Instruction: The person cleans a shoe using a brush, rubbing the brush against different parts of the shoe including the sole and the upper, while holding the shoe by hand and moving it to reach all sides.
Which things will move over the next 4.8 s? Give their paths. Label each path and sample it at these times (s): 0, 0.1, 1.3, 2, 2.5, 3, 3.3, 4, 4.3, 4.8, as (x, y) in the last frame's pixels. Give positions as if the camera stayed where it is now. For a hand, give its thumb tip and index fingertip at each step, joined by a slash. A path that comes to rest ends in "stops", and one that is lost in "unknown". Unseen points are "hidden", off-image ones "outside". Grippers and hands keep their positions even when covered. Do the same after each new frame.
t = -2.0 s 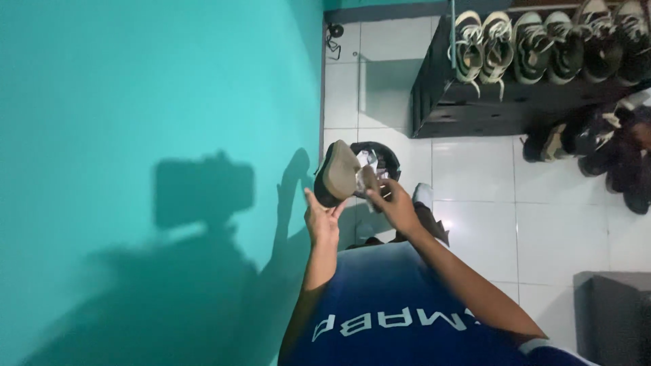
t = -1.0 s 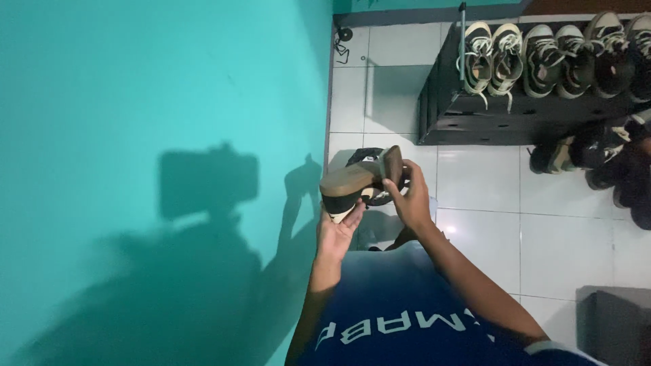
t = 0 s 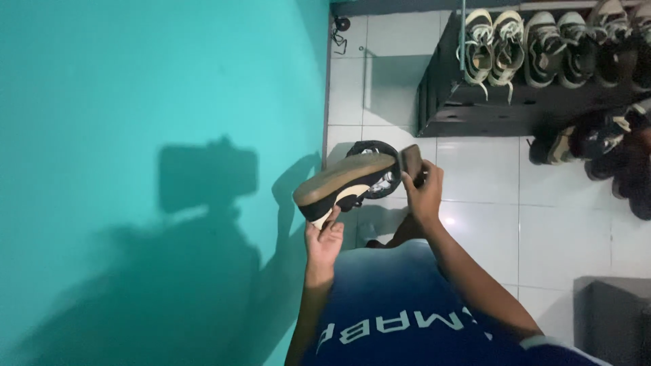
black sneaker with cream stripe and gum sole: (344, 186) (337, 185) (335, 200) (340, 197) (338, 198) (341, 198) (339, 194) (334, 197) (341, 200) (348, 204)
wooden shoe brush: (411, 163) (395, 162) (350, 170) (389, 161) (395, 172) (384, 166) (380, 161) (349, 172) (384, 177) (360, 167)
left hand: (314, 211)/(326, 202) (312, 214)/(322, 204) (297, 210)/(333, 216) (292, 217)/(319, 218) (292, 221)/(315, 222) (292, 216)/(320, 212) (294, 212)/(319, 205) (297, 207)/(334, 210) (289, 212)/(327, 211) (303, 207)/(338, 216)
right hand: (400, 175)/(418, 159) (388, 178)/(405, 160) (356, 178)/(361, 157) (396, 167)/(398, 157) (399, 168)/(402, 166) (385, 168)/(391, 159) (383, 169)/(388, 154) (354, 180)/(357, 163) (383, 176)/(390, 172) (364, 168)/(366, 161)

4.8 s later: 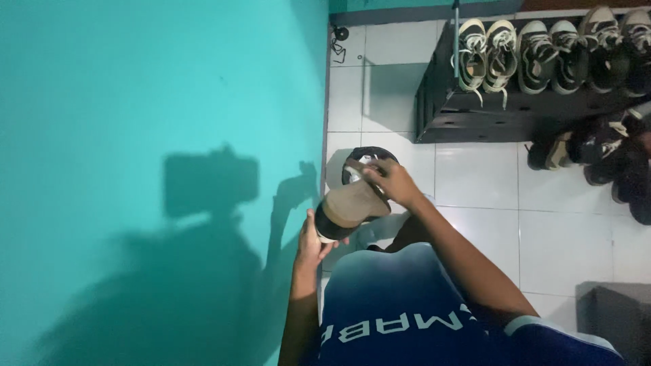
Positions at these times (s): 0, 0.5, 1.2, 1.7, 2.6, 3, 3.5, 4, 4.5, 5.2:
black sneaker with cream stripe and gum sole: (350, 207) (347, 199) (322, 194) (325, 193) (325, 187) (333, 189) (334, 187) (330, 184) stops
wooden shoe brush: (362, 171) (391, 170) (342, 192) (341, 191) (348, 188) (360, 182) (375, 177) (374, 172) (358, 172) (397, 172)
left hand: (306, 209)/(340, 219) (299, 208)/(338, 214) (297, 204)/(328, 202) (310, 199)/(334, 210) (316, 195)/(328, 187) (313, 199)/(322, 189) (302, 203)/(308, 191) (298, 205)/(306, 192) (291, 200)/(298, 188) (289, 202)/(295, 192)
right hand: (366, 172)/(368, 164) (396, 171)/(400, 164) (348, 208)/(355, 180) (344, 211)/(349, 178) (347, 205)/(359, 175) (356, 196)/(369, 172) (371, 190)/(385, 166) (369, 185)/(386, 161) (354, 189)/(370, 162) (387, 185)/(407, 165)

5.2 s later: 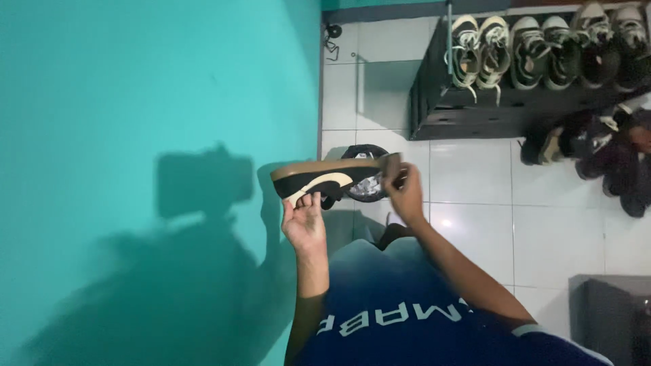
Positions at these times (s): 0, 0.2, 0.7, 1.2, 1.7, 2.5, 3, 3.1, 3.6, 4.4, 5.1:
black sneaker with cream stripe and gum sole: (325, 179) (323, 178) (333, 177) (348, 172) (341, 177) (359, 174) (353, 181) (353, 181) (365, 175) (367, 171) (354, 188)
wooden shoe brush: (391, 169) (378, 162) (408, 149) (421, 152) (412, 153) (387, 148) (406, 142) (414, 142) (429, 134) (418, 138) (427, 139)
left hand: (284, 202)/(290, 191) (291, 198)/(294, 187) (293, 203)/(297, 196) (301, 201)/(307, 184) (334, 196)/(329, 185) (329, 196)/(344, 183) (333, 196)/(350, 196) (335, 204)/(346, 193) (332, 203)/(346, 188) (336, 200)/(350, 188) (343, 198)/(360, 204)
right hand: (381, 181)/(400, 162) (369, 179)/(387, 155) (403, 156)/(410, 143) (427, 147)/(408, 142) (415, 148)/(401, 140) (385, 169)/(392, 130) (398, 158)/(413, 123) (403, 153)/(420, 121) (416, 144)/(437, 122) (414, 151)/(433, 117) (418, 154)/(439, 119)

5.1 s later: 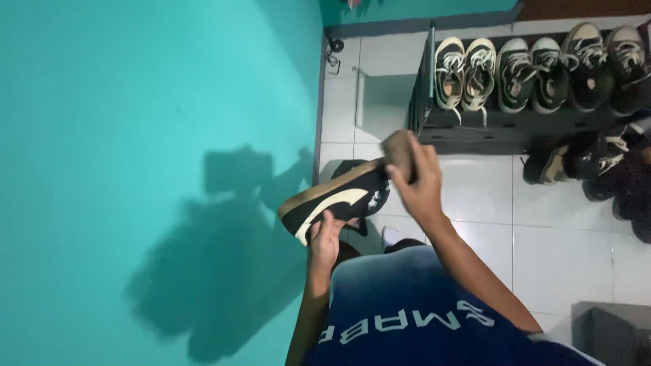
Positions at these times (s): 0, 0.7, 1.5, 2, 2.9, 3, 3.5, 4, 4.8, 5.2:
black sneaker with cream stripe and gum sole: (336, 201) (328, 213) (347, 212) (339, 217) (321, 199) (328, 190) (350, 180) (356, 195) (410, 177) (459, 172)
wooden shoe brush: (399, 155) (350, 186) (403, 171) (360, 180) (381, 165) (380, 176) (382, 176) (387, 172) (442, 219) (496, 219)
left hand: (324, 210)/(342, 217) (348, 233)/(348, 219) (352, 239)/(350, 224) (351, 240)/(348, 225) (292, 221)/(304, 209) (296, 218)/(309, 203) (311, 209)/(329, 190) (348, 201)/(355, 193) (401, 188)/(416, 188) (452, 188)/(467, 186)
right hand: (390, 169)/(410, 135) (355, 198)/(353, 165) (398, 169)/(394, 159) (359, 182)/(354, 170) (386, 165)/(380, 160) (384, 172)/(380, 169) (365, 192)/(367, 170) (373, 184)/(379, 171) (425, 224)/(443, 219) (475, 217)/(497, 218)

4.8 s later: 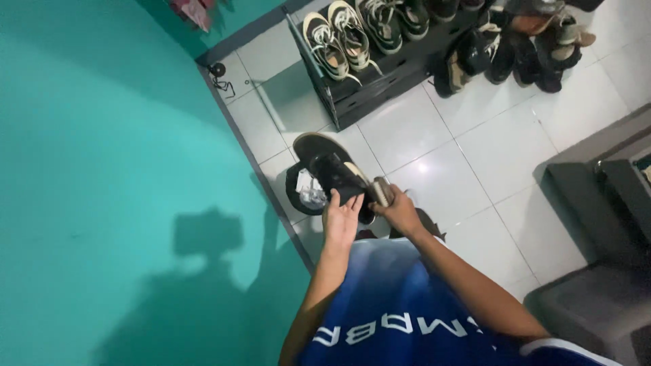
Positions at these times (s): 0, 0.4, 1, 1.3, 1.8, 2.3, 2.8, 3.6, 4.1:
black sneaker with cream stripe and gum sole: (334, 174) (370, 145) (455, 117) (473, 108) (485, 97) (473, 96) (469, 112) (448, 59) (458, 35)
wooden shoe brush: (382, 192) (423, 165) (500, 135) (514, 125) (513, 123) (505, 111) (500, 121) (473, 56) (476, 38)
black shoe rack door flap: (412, 56) (412, 56) (412, 56) (412, 56) (412, 56) (412, 56) (413, 57) outside outside
left hand: (331, 189)/(345, 180) (372, 162)/(384, 152) (457, 124)/(461, 131) (458, 110)/(462, 116) (420, 97)/(412, 88) (405, 85)/(391, 72) (415, 96)/(400, 89) (409, 9)/(399, 20) (405, 11)/(396, 20)
right hand: (371, 206)/(383, 191) (406, 175)/(423, 162) (489, 147)/(497, 142) (502, 134)/(510, 130) (499, 129)/(506, 131) (495, 116)/(499, 115) (492, 127)/(497, 124) (465, 67)/(469, 64) (466, 45)/(478, 33)

